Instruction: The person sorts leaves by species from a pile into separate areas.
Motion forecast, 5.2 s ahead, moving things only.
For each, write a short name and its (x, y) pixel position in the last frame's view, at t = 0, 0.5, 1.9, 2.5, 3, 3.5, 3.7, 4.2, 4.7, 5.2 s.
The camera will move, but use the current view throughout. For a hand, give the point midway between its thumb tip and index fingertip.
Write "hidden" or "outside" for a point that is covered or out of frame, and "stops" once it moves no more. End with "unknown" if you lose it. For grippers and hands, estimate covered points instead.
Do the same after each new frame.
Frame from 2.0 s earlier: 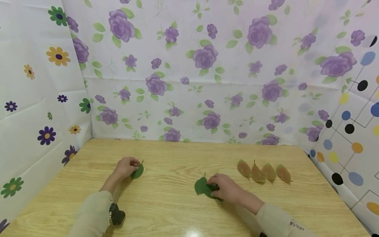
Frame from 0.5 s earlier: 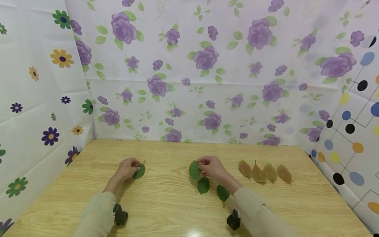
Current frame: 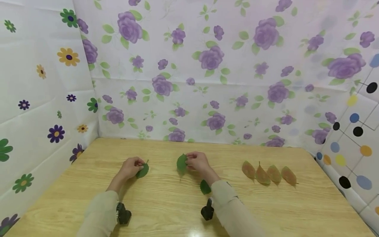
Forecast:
green leaf: (182, 165) (161, 167) (154, 170) stops
right hand: (183, 158) (163, 161) (158, 165) (158, 165) (157, 163) (162, 153) (169, 155) (204, 170) (221, 189) (222, 196)

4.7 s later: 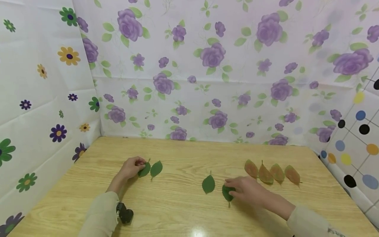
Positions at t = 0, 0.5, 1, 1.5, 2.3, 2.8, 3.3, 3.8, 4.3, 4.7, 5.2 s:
green leaf: (208, 184) (208, 184) (208, 184) (208, 184) (210, 183) (210, 182) (211, 180) (210, 179) (202, 177) (188, 174) (173, 171)
left hand: (144, 163) (144, 162) (142, 156) (181, 165) (208, 182) (207, 184) (206, 182) (206, 177) (197, 173) (184, 171) (168, 168)
right hand: (223, 188) (224, 196) stops

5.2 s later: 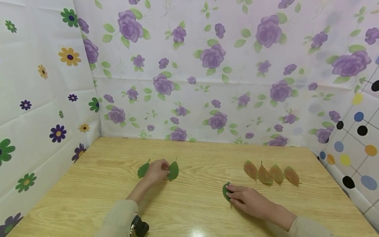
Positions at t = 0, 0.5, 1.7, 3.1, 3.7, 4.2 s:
green leaf: (227, 192) (228, 192) (232, 195) (205, 173) (184, 169) (178, 170)
left hand: (168, 168) (162, 169) stops
right hand: (225, 195) (225, 195) (226, 191) (204, 168) (185, 163) (178, 166)

